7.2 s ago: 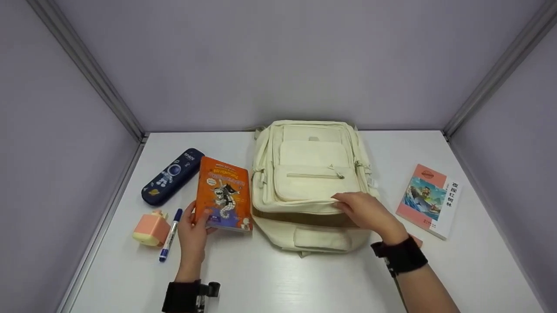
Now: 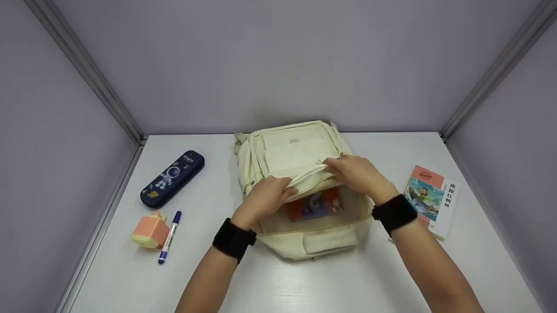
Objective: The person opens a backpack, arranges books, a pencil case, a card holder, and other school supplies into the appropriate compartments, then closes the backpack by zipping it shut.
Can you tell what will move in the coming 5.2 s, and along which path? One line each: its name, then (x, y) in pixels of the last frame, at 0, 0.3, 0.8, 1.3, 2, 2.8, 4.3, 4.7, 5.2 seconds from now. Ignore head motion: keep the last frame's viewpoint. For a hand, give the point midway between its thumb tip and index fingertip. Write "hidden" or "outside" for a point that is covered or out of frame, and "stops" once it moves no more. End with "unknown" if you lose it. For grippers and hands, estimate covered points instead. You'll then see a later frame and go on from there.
cream backpack: (301, 187) (295, 191) (294, 193) stops
pink and white book: (431, 200) (431, 200) (431, 200) (431, 200) (421, 198) (427, 198) (428, 186) (422, 186) (395, 200)
left hand: (293, 191) (288, 193) (277, 173) (271, 166) stops
right hand: (325, 168) (321, 167) (328, 148) (393, 129) (438, 180) (429, 218) (448, 190) (453, 182) (434, 188)

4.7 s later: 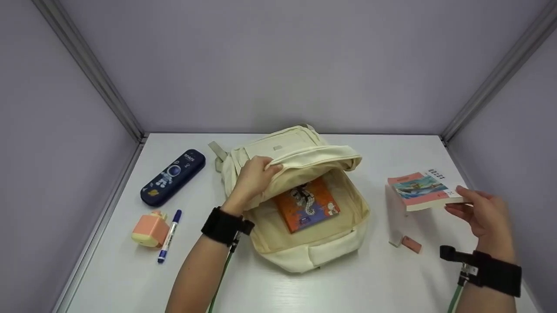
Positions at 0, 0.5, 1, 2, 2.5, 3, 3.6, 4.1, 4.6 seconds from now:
pink and white book: (425, 190) (398, 203) (358, 208) (326, 202) (315, 199) (309, 196) (305, 192) (304, 193) (307, 198)
left hand: (276, 169) (276, 168) (275, 167) (276, 167) (276, 167) (277, 166) (272, 157) (275, 162) (292, 178)
right hand: (455, 186) (436, 192) (390, 203) (358, 203) (343, 197) (333, 192) (331, 196) (333, 190) (372, 161)

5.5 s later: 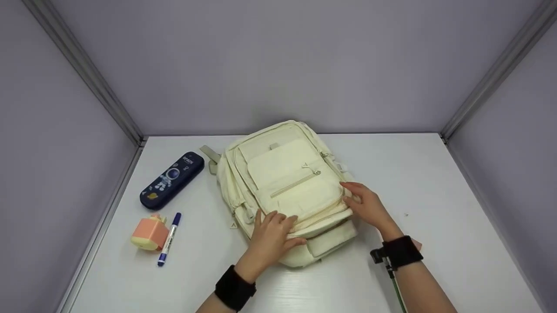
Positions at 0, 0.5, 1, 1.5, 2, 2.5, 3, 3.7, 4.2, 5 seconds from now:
cream backpack: (288, 190) (286, 191) (290, 190) (297, 184) stops
left hand: (301, 226) (285, 227) (276, 222) (273, 212) (274, 206) (269, 201) (245, 188) (242, 185) (245, 180) (247, 184)
right hand: (342, 188) (338, 198) (334, 208) (330, 209) (330, 205) (325, 202) unknown

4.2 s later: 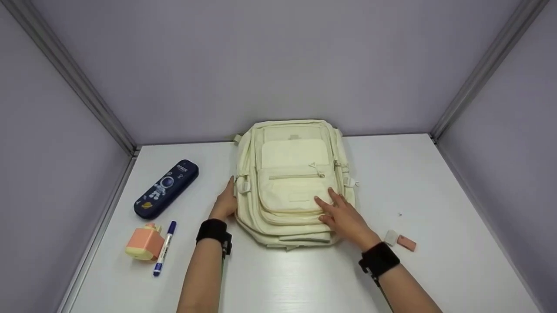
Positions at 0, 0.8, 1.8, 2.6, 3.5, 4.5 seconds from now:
left hand: (241, 185) (243, 189) (239, 186) (240, 193) (236, 218) (237, 217)
right hand: (318, 206) (318, 206) (294, 213) stops

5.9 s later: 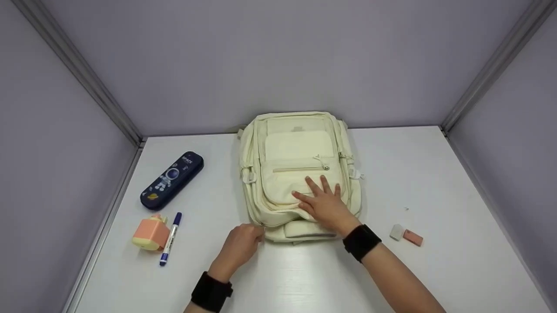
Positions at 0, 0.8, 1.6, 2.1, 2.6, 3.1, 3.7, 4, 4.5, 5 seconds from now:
left hand: (260, 237) (260, 229) (265, 236) (255, 223) (253, 215) (253, 212) stops
right hand: (297, 197) (284, 213) (260, 230) (264, 236) (264, 236) (275, 233) (299, 233) (309, 233) (329, 233) (351, 228)

